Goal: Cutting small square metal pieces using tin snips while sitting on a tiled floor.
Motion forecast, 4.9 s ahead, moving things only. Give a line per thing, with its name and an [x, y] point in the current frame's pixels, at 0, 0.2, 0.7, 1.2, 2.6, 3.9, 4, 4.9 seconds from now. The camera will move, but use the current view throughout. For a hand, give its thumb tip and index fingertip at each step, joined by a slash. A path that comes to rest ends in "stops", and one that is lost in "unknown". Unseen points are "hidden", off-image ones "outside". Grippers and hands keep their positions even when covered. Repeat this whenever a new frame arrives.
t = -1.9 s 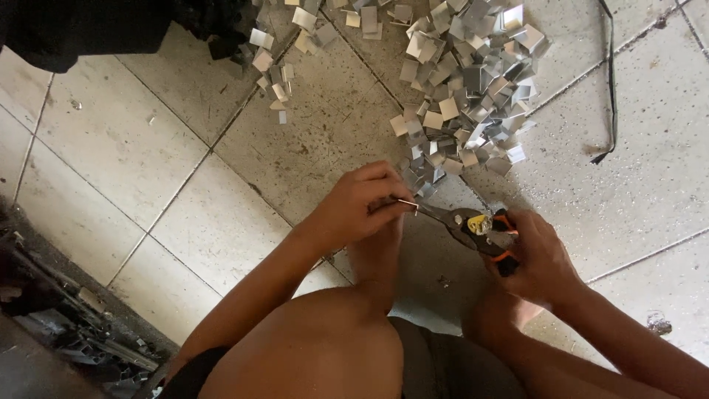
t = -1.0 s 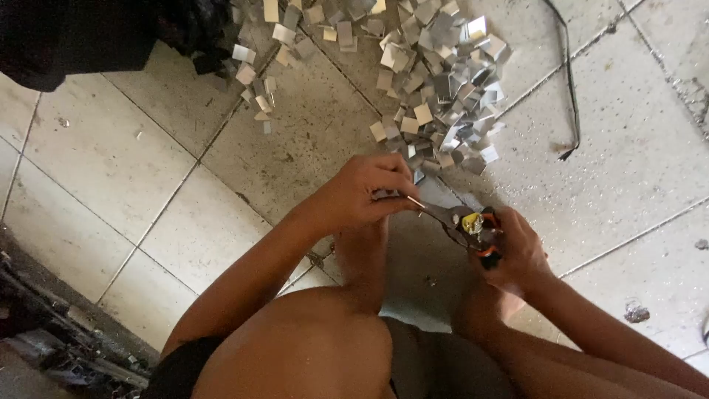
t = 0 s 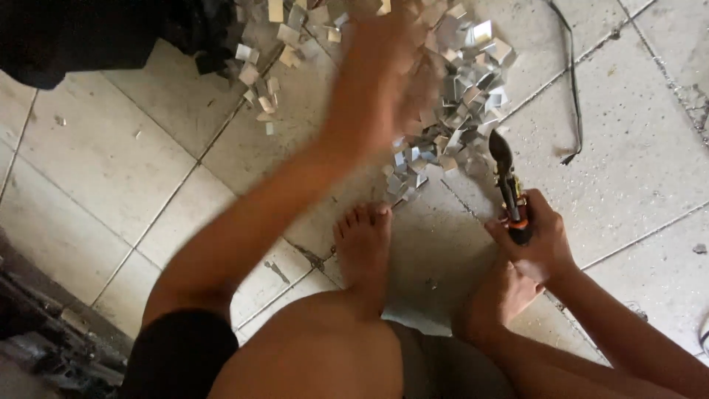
tin snips with orange and black handles: [508, 186] [511, 191] [505, 183] [506, 178] [489, 187] [477, 226] stops
tiny metal offcut: [432, 284] [432, 284] [310, 230] [194, 178] [182, 189] stops
small square metal piece: hidden hidden hidden hidden [379, 176] [422, 201] [426, 205] [433, 209]
right hand: [489, 226]/[510, 214] [490, 225]/[515, 210] [489, 224]/[510, 207] [492, 225]/[512, 212] [481, 230]/[500, 201] [473, 239]/[489, 213] stops

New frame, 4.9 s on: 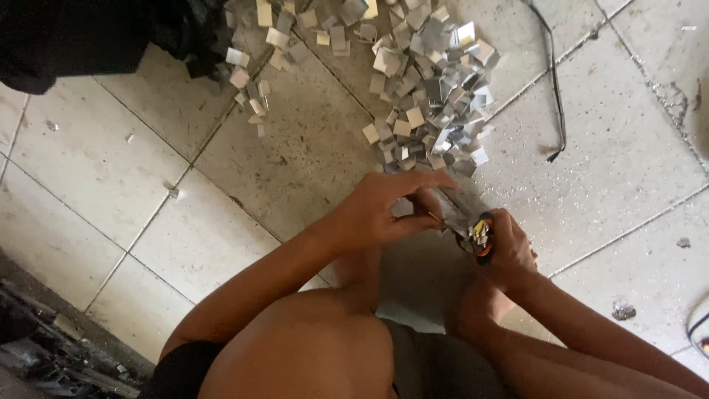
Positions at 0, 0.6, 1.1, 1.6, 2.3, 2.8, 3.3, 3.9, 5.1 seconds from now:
tin snips with orange and black handles: [476, 233] [497, 212] [544, 179] [527, 205] [575, 157] [557, 164] [512, 208] [484, 209] [524, 233]
small square metal piece: hidden hidden hidden hidden [373, 145] [409, 177] [420, 215] hidden [444, 233]
left hand: [439, 228]/[455, 179] [422, 222]/[440, 177] [392, 134]/[385, 123] [379, 117]/[377, 100] [374, 152]/[373, 140] [409, 185]/[408, 172] [421, 222]/[417, 205] [397, 228]/[400, 211] [444, 232]/[410, 234]
right hand: [474, 247]/[485, 220] [504, 217]/[531, 191] [540, 204]/[563, 166] [520, 242]/[539, 180] [540, 212]/[562, 162] [524, 203]/[552, 172] [536, 214]/[547, 171] [520, 201]/[533, 177] [497, 268]/[519, 208]

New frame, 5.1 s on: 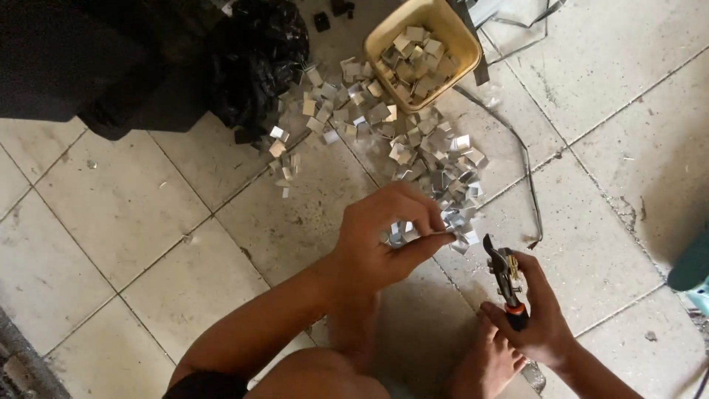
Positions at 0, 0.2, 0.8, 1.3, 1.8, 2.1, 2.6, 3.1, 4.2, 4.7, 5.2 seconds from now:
tin snips with orange and black handles: [505, 277] [513, 280] [487, 301] [487, 287] [501, 247] [496, 249] [482, 257] [487, 256] [487, 257] [503, 235] [483, 274]
small square metal piece: hidden hidden hidden hidden [389, 210] [417, 229] [419, 248] [427, 258] [414, 255] [412, 224] hidden
left hand: [445, 237]/[423, 229] [429, 141]/[426, 115] [394, 208]/[385, 199] [376, 211]/[388, 196] [383, 213]/[386, 208] [410, 233]/[413, 226] [419, 252]/[414, 244] [422, 266]/[421, 259] [410, 254]/[402, 251] [410, 205]/[402, 204] [376, 198]/[373, 185]
right hand: [486, 310]/[498, 255] [494, 308]/[501, 258] [482, 315]/[488, 261] [479, 310]/[490, 254] [491, 276]/[502, 238] [491, 275]/[503, 233] [517, 278]/[510, 224] [499, 240]/[509, 215] [532, 272]/[524, 222] [533, 256]/[539, 211] [523, 306]/[512, 257]

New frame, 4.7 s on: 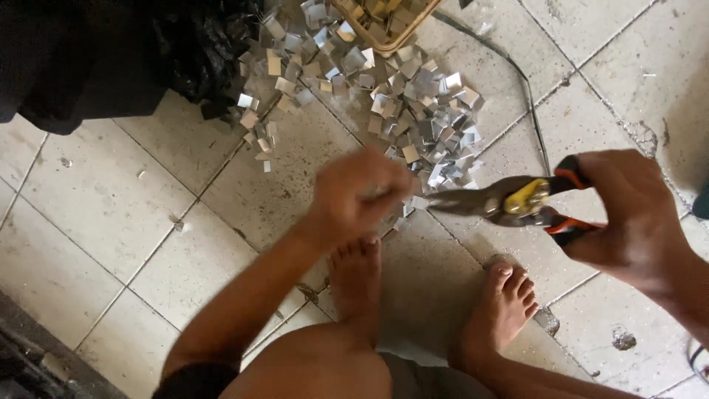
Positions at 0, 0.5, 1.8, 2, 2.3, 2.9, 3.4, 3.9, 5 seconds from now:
tin snips with orange and black handles: [518, 202] [493, 239] [498, 229] [500, 230] [510, 228] [521, 213] [494, 224] [492, 221] [483, 224]
small square metal piece: hidden hidden hidden hidden hidden hidden [382, 200] [408, 197] [403, 218]
left hand: [412, 178]/[402, 178] [374, 166]/[369, 152] [413, 226]/[409, 221] [415, 227]/[414, 222] [425, 230]/[422, 226] [381, 96]/[378, 74] [381, 205]/[379, 195] [399, 213]/[406, 195] [398, 220]/[401, 215]
right hand: [552, 224]/[562, 174] [536, 272]/[526, 221] [527, 259]/[530, 199] [534, 258]/[531, 196] [537, 208]/[551, 209] [544, 244]/[553, 203] [529, 258]/[524, 217] [529, 256]/[521, 205] [524, 261]/[517, 204]

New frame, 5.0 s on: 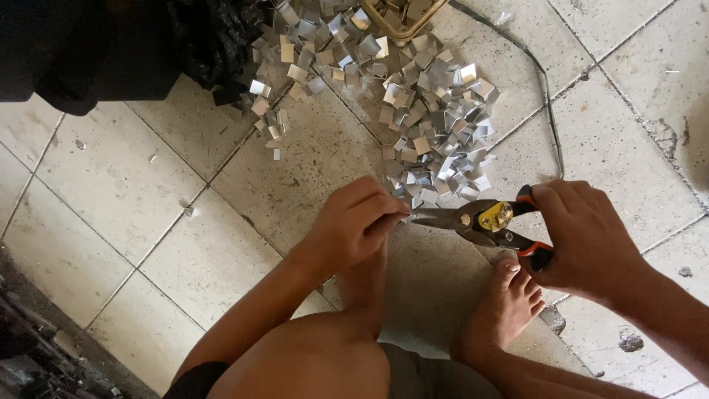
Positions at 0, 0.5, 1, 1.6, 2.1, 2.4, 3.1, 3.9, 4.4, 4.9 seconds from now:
tin snips with orange and black handles: [491, 222] [501, 219] [504, 220] [525, 209] [506, 215] [504, 216] [499, 222] [492, 228] [500, 231] [527, 203]
small square metal piece: [407, 216] [413, 229] [419, 225] hidden hidden hidden hidden hidden hidden hidden
small square metal piece: hidden hidden hidden hidden hidden [392, 209] [396, 202] [419, 216] [426, 228] hidden
left hand: [402, 217]/[404, 213] [404, 224]/[407, 225] [417, 226]/[415, 224] [406, 107]/[407, 100] [396, 215]/[394, 204] [391, 215]/[390, 213] [401, 208]/[397, 201] [414, 225]/[412, 208] [420, 229]/[404, 232] unknown
right hand: [533, 260]/[526, 201] [542, 204]/[549, 193] [538, 212]/[555, 200] [562, 246]/[565, 205] [539, 253]/[544, 211] [536, 256]/[542, 212] [530, 261]/[538, 217] [527, 264]/[519, 210] [533, 238]/[544, 212] [560, 247]/[565, 203]

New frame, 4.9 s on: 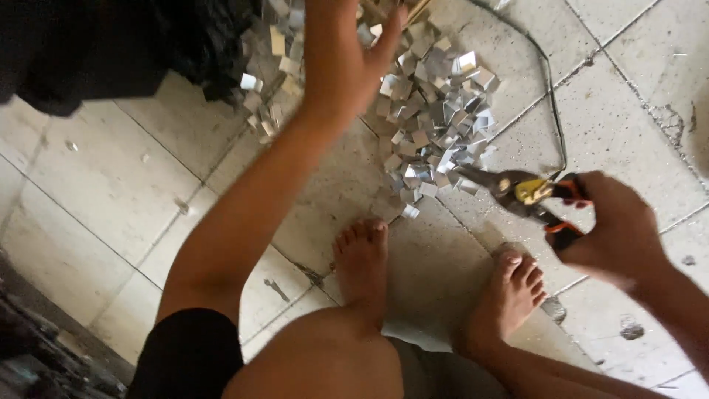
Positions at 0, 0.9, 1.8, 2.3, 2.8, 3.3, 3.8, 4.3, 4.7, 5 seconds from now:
tin snips with orange and black handles: [527, 194] [503, 212] [495, 226] [494, 226] [516, 202] [501, 207] [498, 210] [491, 222] [494, 224] [502, 212]
small square metal piece: hidden [409, 203] [418, 212] [417, 215] hidden hidden hidden hidden hidden hidden
small square metal piece: hidden hidden hidden hidden hidden hidden [389, 202] [415, 209] [421, 220] [424, 206]
right hand: [560, 239]/[566, 194] [539, 252]/[542, 204] [535, 263]/[525, 215] [530, 243]/[536, 213] [555, 249]/[556, 207] [545, 253]/[544, 207] [539, 257]/[540, 211] [527, 266]/[520, 206] [536, 251]/[532, 203] [539, 228]/[540, 202]

